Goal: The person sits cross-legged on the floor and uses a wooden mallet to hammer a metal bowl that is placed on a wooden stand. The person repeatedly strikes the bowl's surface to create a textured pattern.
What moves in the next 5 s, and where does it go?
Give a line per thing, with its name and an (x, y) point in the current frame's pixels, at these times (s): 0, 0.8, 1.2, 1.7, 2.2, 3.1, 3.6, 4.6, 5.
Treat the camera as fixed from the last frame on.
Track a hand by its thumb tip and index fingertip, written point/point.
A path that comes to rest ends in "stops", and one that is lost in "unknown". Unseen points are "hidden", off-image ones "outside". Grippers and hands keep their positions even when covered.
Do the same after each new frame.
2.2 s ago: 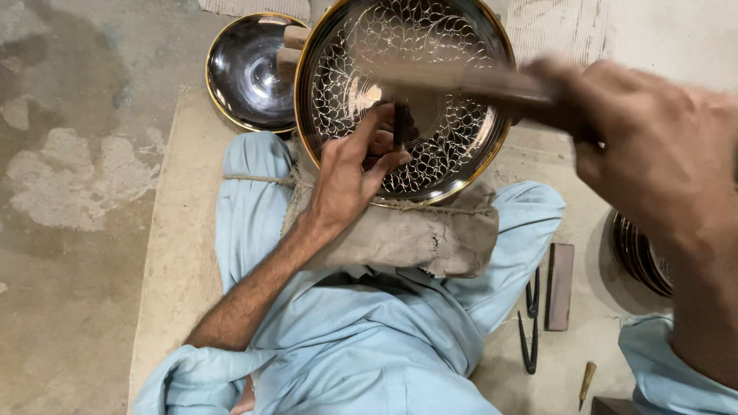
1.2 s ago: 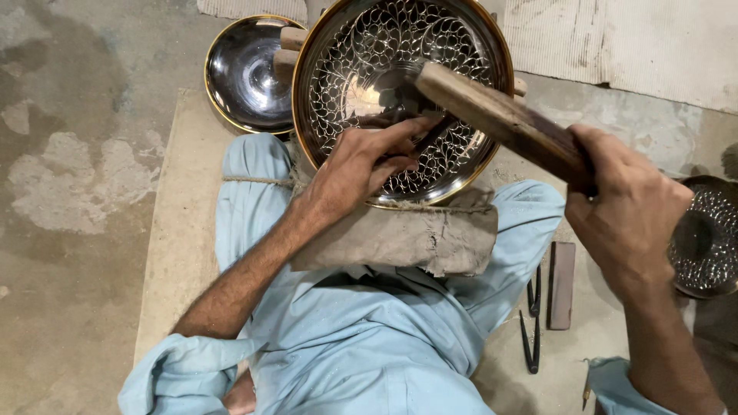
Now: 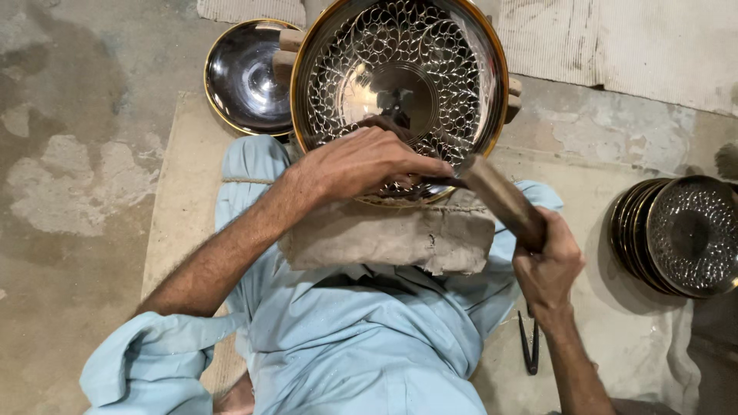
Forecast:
long wooden mallet stick: (507, 205) (582, 149) (521, 100) (508, 81) (516, 120) (541, 175) (527, 221) (519, 133) (613, 114)
small dark metal chisel: (436, 180) (409, 114) (410, 116) (412, 114) (429, 129) (443, 148) (449, 170) (435, 141) (433, 139)
left hand: (405, 165)/(448, 167) (401, 142)/(408, 97) (402, 146)/(409, 104) (403, 146)/(408, 101) (410, 152)/(433, 108) (415, 161)/(454, 134) (421, 166)/(467, 158) (402, 157)/(435, 130) (389, 153)/(430, 125)
right hand: (523, 229)/(538, 212) (526, 225)/(552, 202) (562, 168)/(586, 113) (571, 138)/(565, 79) (558, 163)/(574, 135) (529, 224)/(549, 197) (509, 228)/(526, 215) (525, 201)/(542, 171) (523, 194)/(535, 168)

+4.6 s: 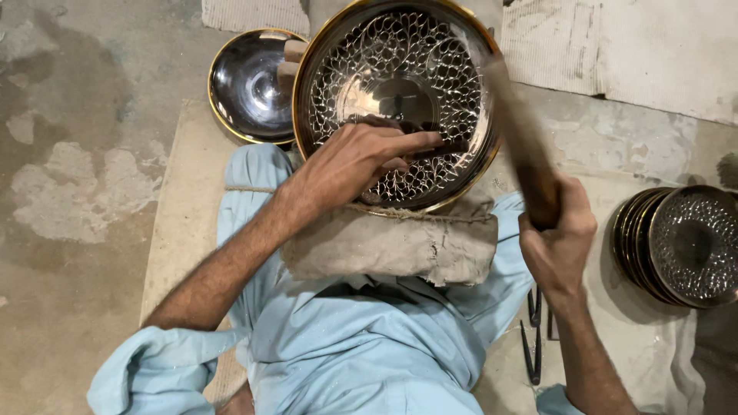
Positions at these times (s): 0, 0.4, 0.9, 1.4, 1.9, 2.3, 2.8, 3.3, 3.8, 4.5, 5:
long wooden mallet stick: (521, 144) (614, 127) (581, 117) (503, 116) (564, 55) (549, 95) (512, 177) (512, 150) (498, 113) (499, 76) (446, 96)
small dark metal chisel: (438, 150) (436, 148) (421, 142) (388, 129) (391, 130) (432, 135) (443, 166) (438, 152) (413, 128) (376, 120) (372, 133)
left hand: (405, 165)/(439, 139) (392, 161)/(434, 135) (396, 166)/(422, 125) (393, 153)/(385, 108) (395, 157)/(389, 112) (409, 149)/(440, 118) (415, 169)/(461, 153) (406, 150)/(444, 137) (398, 154)/(415, 112) (388, 145)/(375, 99) (387, 149)/(364, 104)
right hand: (526, 211)/(544, 182) (525, 204)/(537, 178) (533, 187)/(565, 146) (561, 172)/(565, 113) (574, 134)/(573, 59) (573, 171)/(603, 116) (533, 212)/(550, 196) (545, 196)/(555, 169) (559, 162)/(562, 109) (559, 144)/(548, 75) (552, 102)/(510, 47)

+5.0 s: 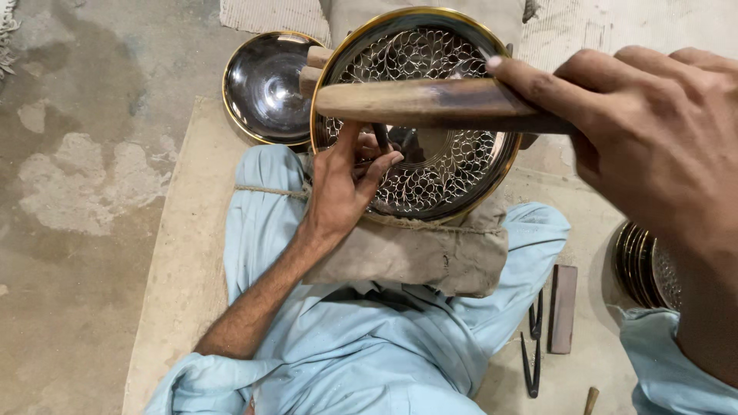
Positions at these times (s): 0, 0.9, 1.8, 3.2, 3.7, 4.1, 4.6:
long wooden mallet stick: (461, 105) (568, 67) (521, 150) (640, 114) (523, 130) (554, 71) (519, 72)
small dark metal chisel: (382, 137) (416, 125) (442, 147) (447, 148) (417, 128) (402, 131) (416, 129)
left hand: (397, 154)/(375, 108) (404, 155)/(416, 114) (419, 172)/(451, 126) (421, 169)/(454, 126) (413, 159)/(419, 109) (413, 158)/(405, 114) (416, 160)/(415, 111)
right hand: (567, 116)/(530, 61) (558, 156)/(558, 98) (548, 211)/(560, 181) (548, 200)/(576, 177) (560, 192)/(576, 149) (580, 138)/(599, 53) (578, 130)/(581, 59)

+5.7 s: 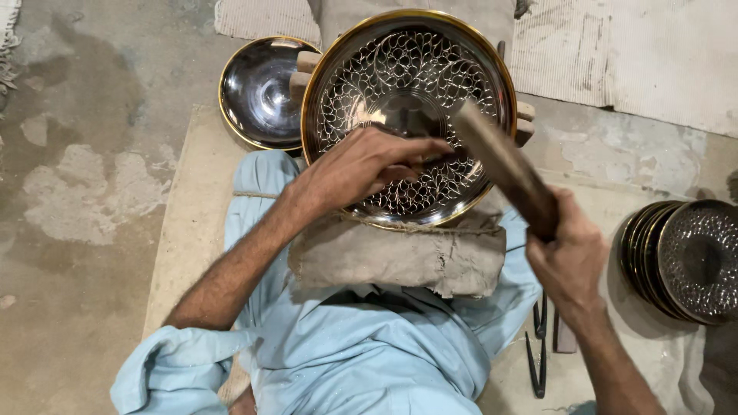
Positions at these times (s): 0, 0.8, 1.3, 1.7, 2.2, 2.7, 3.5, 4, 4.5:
long wooden mallet stick: (507, 167) (488, 118) (512, 134) (599, 113) (587, 116) (514, 129) (471, 88) (469, 91) (480, 146)
small dark metal chisel: (441, 159) (398, 132) (424, 136) (429, 149) (424, 135) (384, 157) (376, 153) (368, 156) (399, 161)
left hand: (413, 175)/(450, 151) (399, 164)/(396, 113) (406, 165)/(424, 122) (406, 171)/(440, 132) (405, 158)/(425, 113) (388, 187)/(379, 143) (382, 183)/(370, 144) (382, 179)/(365, 143) (389, 185)/(399, 138)
right hand: (537, 211)/(546, 190) (561, 153)/(557, 97) (569, 186)/(564, 129) (569, 184)/(590, 132) (566, 185)/(569, 132) (549, 192)/(559, 131) (541, 140)/(521, 75) (549, 148)/(524, 90) (548, 180)/(535, 132)

